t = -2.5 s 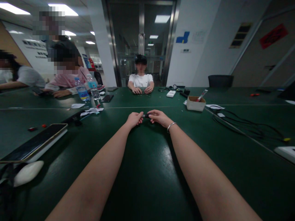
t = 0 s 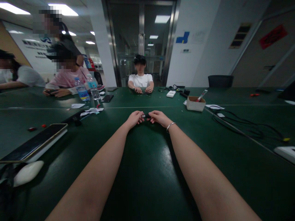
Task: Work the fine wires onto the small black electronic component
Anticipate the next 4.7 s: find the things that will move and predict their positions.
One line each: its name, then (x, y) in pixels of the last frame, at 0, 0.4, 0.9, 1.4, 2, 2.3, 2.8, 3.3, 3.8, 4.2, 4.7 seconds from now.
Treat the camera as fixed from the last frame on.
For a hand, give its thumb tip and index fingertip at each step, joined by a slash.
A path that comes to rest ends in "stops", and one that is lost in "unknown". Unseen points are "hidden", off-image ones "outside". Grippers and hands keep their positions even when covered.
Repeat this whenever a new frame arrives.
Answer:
right hand: (148, 114)/(149, 115) (148, 114)/(149, 115) (148, 115)/(149, 115) (148, 115)/(149, 115) (148, 115)/(149, 115) (148, 115)/(149, 115) (148, 114)/(149, 115) (149, 116)/(148, 110) (149, 114)/(149, 113) (149, 115)/(149, 112) (149, 118)/(151, 109)

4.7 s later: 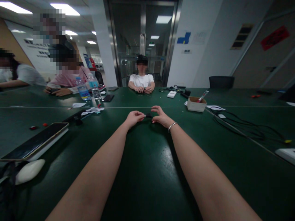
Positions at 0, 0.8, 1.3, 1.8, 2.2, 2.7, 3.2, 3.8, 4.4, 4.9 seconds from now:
left hand: (146, 116)/(143, 115) (146, 115)/(143, 115) (145, 115)/(143, 115) (146, 116)/(145, 116) (146, 115)/(144, 115) (145, 113)/(144, 119) (143, 111)/(142, 117) (145, 112)/(143, 119) (145, 112)/(144, 119) (147, 116)/(144, 115)
right hand: (150, 118)/(151, 109) (149, 116)/(151, 109) (149, 114)/(149, 112) (150, 114)/(149, 114) (150, 114)/(149, 114) (149, 116)/(148, 114) (150, 115)/(149, 113) (149, 116)/(148, 114) stops

